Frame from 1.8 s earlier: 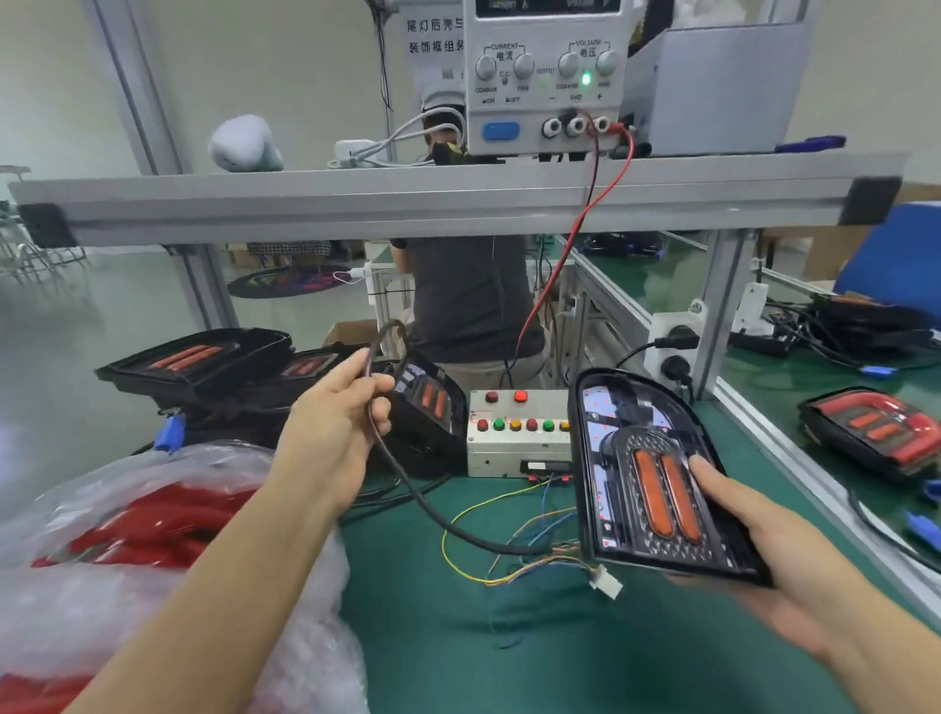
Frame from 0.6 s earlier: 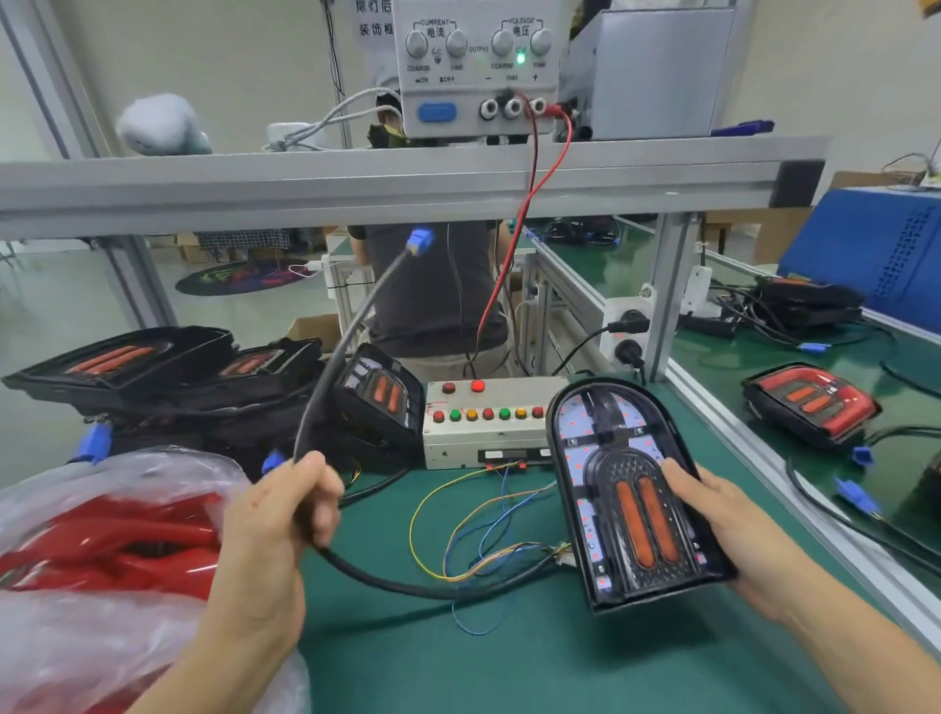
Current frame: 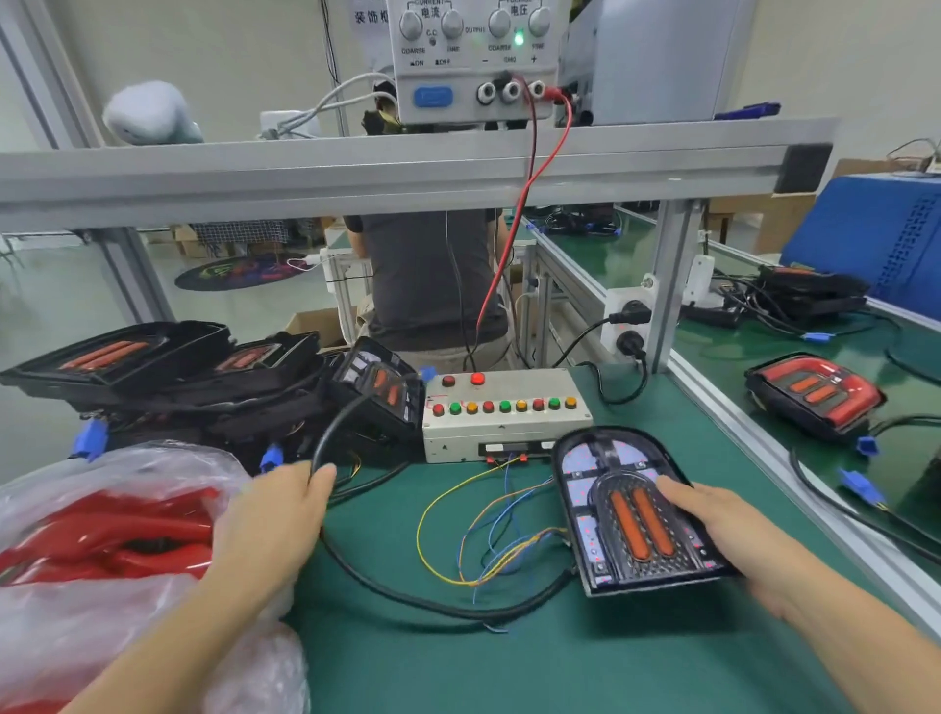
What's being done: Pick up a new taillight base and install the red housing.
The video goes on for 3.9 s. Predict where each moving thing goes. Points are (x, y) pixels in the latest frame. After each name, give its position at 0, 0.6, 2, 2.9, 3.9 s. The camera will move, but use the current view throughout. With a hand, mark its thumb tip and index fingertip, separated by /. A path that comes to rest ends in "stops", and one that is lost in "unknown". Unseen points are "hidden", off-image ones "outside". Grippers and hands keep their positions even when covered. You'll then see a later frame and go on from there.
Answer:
black taillight base with cable: (635, 511) (625, 536) (627, 560) (616, 557) (614, 569)
curved red housing piece: hidden hidden (519, 462) (648, 519) (643, 522)
left hand: (326, 459)/(314, 505) (228, 526)/(221, 526) (463, 392)/(478, 355) (528, 498)/(544, 473) (601, 453)/(582, 452)
right hand: (650, 482)/(632, 509) (640, 504)/(626, 527) (607, 477)/(577, 487) (682, 560)/(658, 535) (657, 593)/(631, 575)

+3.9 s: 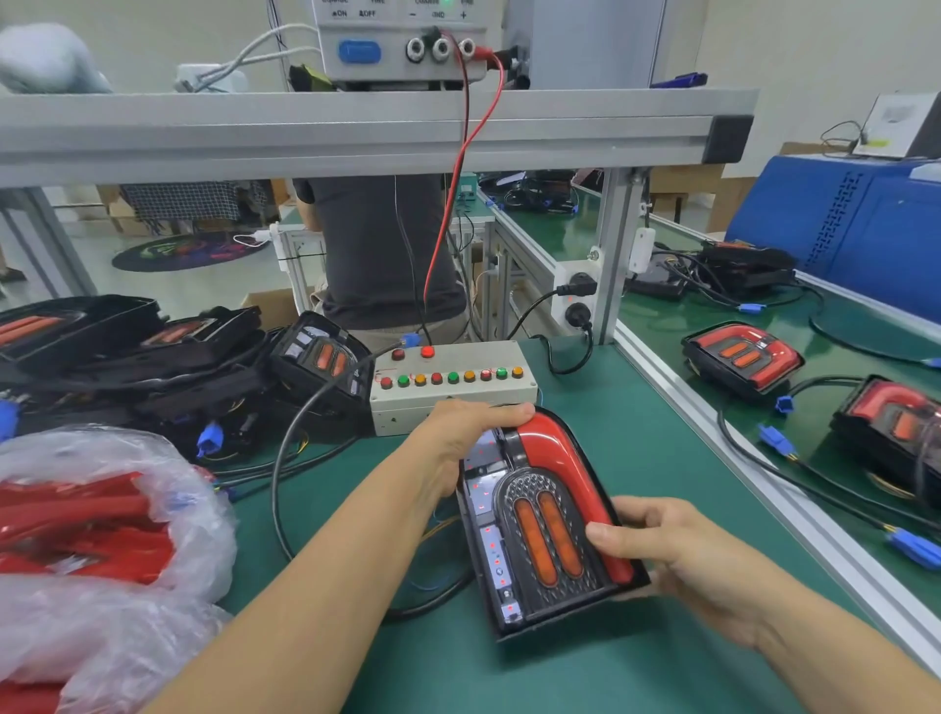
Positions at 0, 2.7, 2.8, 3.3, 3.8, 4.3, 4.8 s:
black taillight base with cable: (547, 523) (538, 508) (538, 508) (538, 508) (534, 494) (523, 484) (536, 484)
curved red housing piece: (576, 478) (518, 451) (518, 451) (518, 451) (534, 456) (548, 460) (565, 469)
curved red housing piece: hidden (442, 445) (495, 447) (527, 395) (553, 454) (497, 476) (489, 484)
left hand: (539, 417)/(524, 418) (382, 335)/(409, 324) (438, 352)/(463, 342) (483, 365)/(494, 346) (472, 415)/(473, 426) (474, 442)/(472, 443) (463, 433)/(481, 430)
right hand: (584, 541)/(565, 528) (535, 456)/(506, 432) (521, 470)/(486, 451) (567, 410)/(546, 442) (555, 472)/(542, 479) (498, 506)/(510, 485) (501, 570)/(521, 531)

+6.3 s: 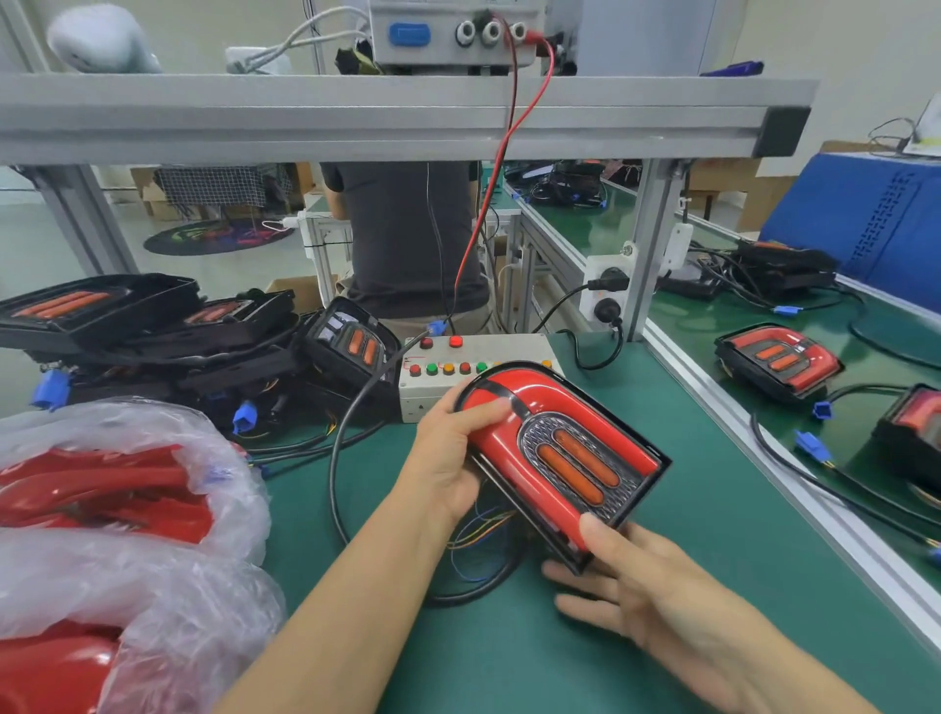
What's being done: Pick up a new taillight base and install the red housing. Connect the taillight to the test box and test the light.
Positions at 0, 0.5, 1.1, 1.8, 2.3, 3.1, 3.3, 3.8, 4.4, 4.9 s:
black taillight base with cable: (566, 456) (583, 466) (588, 466) (637, 449) (656, 450) (683, 453) (676, 456) (691, 421) (693, 458) (693, 458)
curved red housing piece: (595, 417) (614, 422) (620, 422) (697, 438) (711, 439) (726, 439) (712, 447) (721, 455) stops
curved red housing piece: (518, 468) (526, 471) (528, 471) (580, 414) (601, 423) (627, 434) (624, 433) (632, 438) (649, 447) (649, 447)
white test connector with colored wires: hidden hidden hidden hidden (595, 474) (595, 474) (595, 474) (595, 474) (595, 474) (514, 387)
left hand: (522, 413)/(507, 378) (531, 420)/(525, 388) (518, 394)/(526, 397) (623, 381)/(622, 382) unknown
right hand: (553, 533)/(545, 518) (557, 574)/(544, 523) (564, 588)/(548, 537) (757, 442)/(607, 414) unknown

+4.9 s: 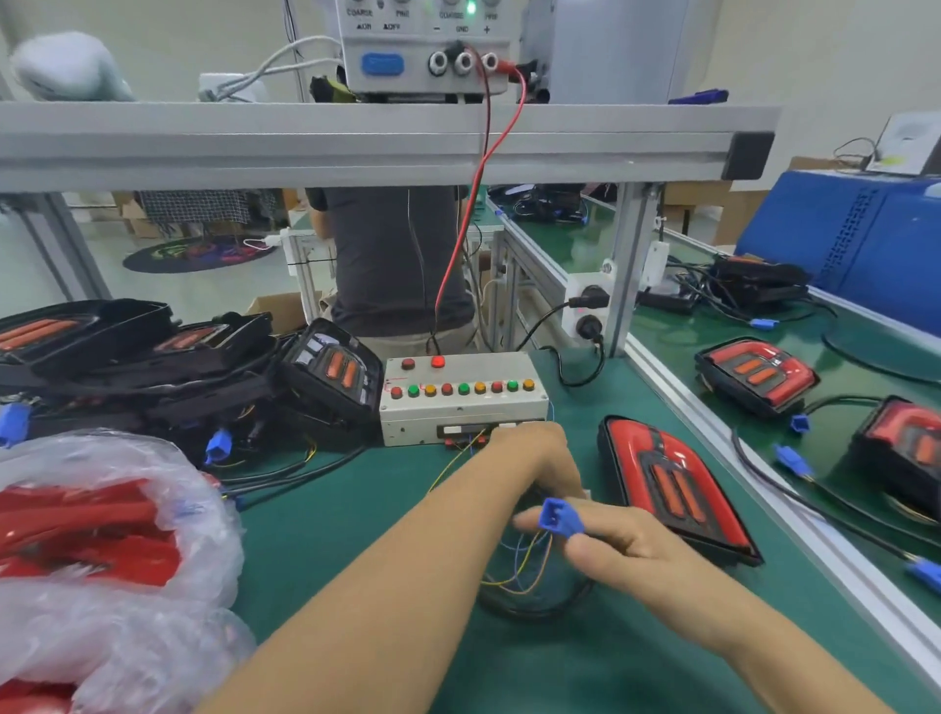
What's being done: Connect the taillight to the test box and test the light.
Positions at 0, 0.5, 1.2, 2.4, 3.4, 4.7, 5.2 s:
black taillight base with cable: (676, 489) (676, 489) (676, 489) (676, 489) (628, 430) (618, 434) (612, 436)
curved red housing piece: (706, 483) (706, 483) (706, 483) (706, 483) (667, 420) (658, 423) (653, 423)
curved red housing piece: (632, 468) (632, 468) (632, 468) (632, 468) (590, 414) (576, 421) (571, 425)
white test connector with colored wires: (485, 403) (400, 314) (466, 407) (579, 542) stops
left hand: (585, 500)/(553, 480) (417, 338)/(409, 323) (449, 412)/(461, 410) (458, 425)/(463, 446) (401, 431)/(395, 381) (392, 416)/(394, 384) (512, 434)/(514, 368)
right hand: (555, 534)/(508, 510) (505, 502)/(484, 533) (507, 418)/(494, 393) (658, 416)/(681, 423) (674, 416)/(659, 420) (672, 420)/(624, 419) (670, 423)/(623, 421)

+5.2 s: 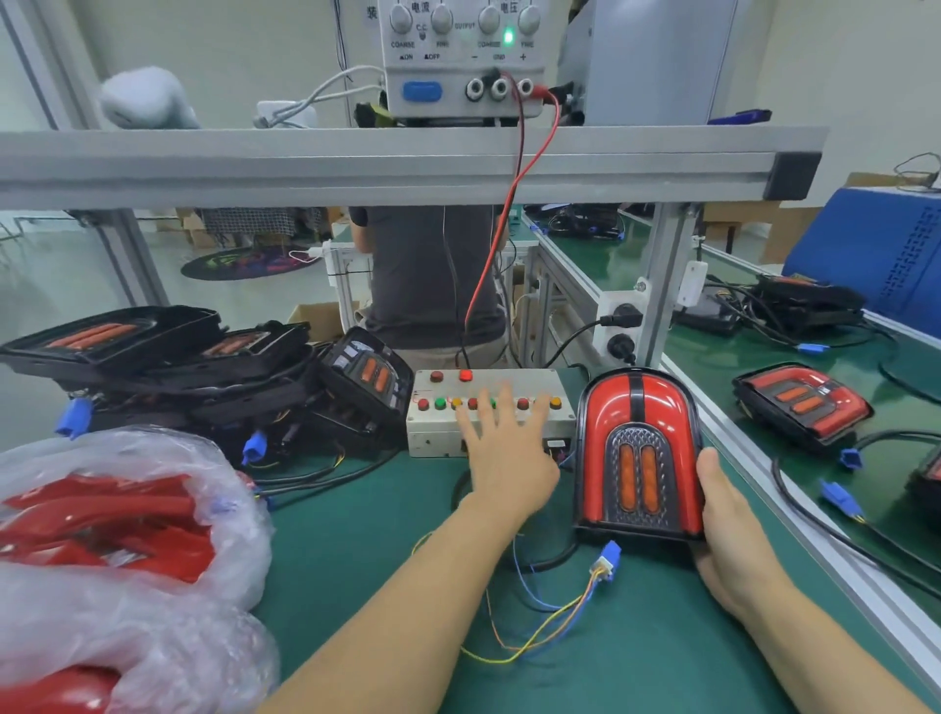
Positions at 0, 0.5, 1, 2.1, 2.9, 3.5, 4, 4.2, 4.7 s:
black taillight base with cable: (637, 459) (641, 458) (644, 458) (646, 457) (650, 459) (663, 481) (676, 479) stops
curved red housing piece: (681, 449) (683, 444) (684, 445) (687, 445) (690, 448) (703, 474) stops
curved red housing piece: (595, 446) (598, 444) (597, 440) (600, 440) (604, 443) (622, 455) (634, 437) stops
white test connector with colored wires: (601, 568) (601, 568) (601, 568) (601, 568) (601, 568) (591, 531) (547, 496) (543, 497) (534, 496)
left hand: (536, 451)/(541, 384) (559, 451)/(533, 389) (543, 452)/(541, 395) (529, 448)/(538, 390) (526, 433)/(538, 393) (563, 547)/(588, 536) (543, 497)/(563, 477) (547, 508)/(570, 474) (540, 505)/(533, 490)
right hand: (702, 449)/(652, 444) (701, 449)/(648, 445) (697, 445)/(650, 445) (700, 447)/(651, 449) (705, 449)/(659, 455) (709, 473)/(681, 483) (555, 535)/(569, 485) (565, 546)/(569, 512) (539, 501)/(541, 490)

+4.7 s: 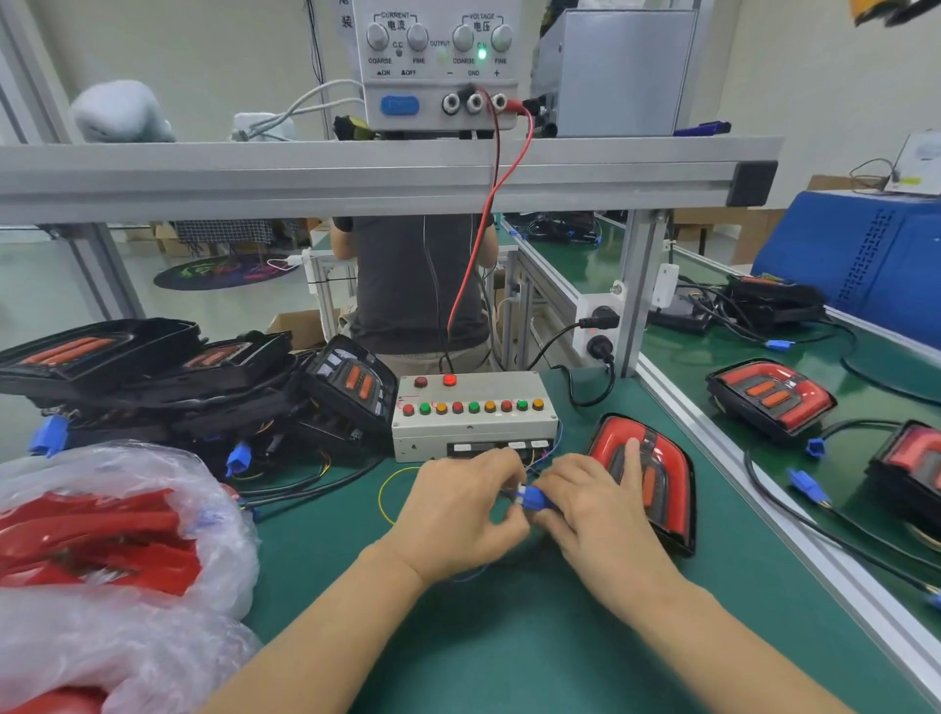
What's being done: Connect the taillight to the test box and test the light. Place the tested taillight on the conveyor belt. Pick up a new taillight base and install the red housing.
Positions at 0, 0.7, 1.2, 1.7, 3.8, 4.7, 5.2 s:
black taillight base with cable: (650, 478) (634, 477) (636, 466) hidden (732, 395) stops
curved red housing piece: (678, 476) (668, 450) (678, 446) hidden (729, 374) stops
curved red housing piece: (610, 439) (604, 454) (600, 446) hidden (698, 389) stops
white test connector with colored wires: (519, 496) (530, 513) hidden hidden (534, 526) stops
black taillight base with cable: (82, 355) (82, 355) (82, 355) (82, 355) hidden (418, 442) (633, 425)
left hand: (525, 505)/(518, 490) (563, 514)/(553, 450) (558, 531)/(580, 459) unknown
right hand: (525, 501)/(526, 490) (651, 454)/(672, 466) (639, 483)/(652, 491) unknown

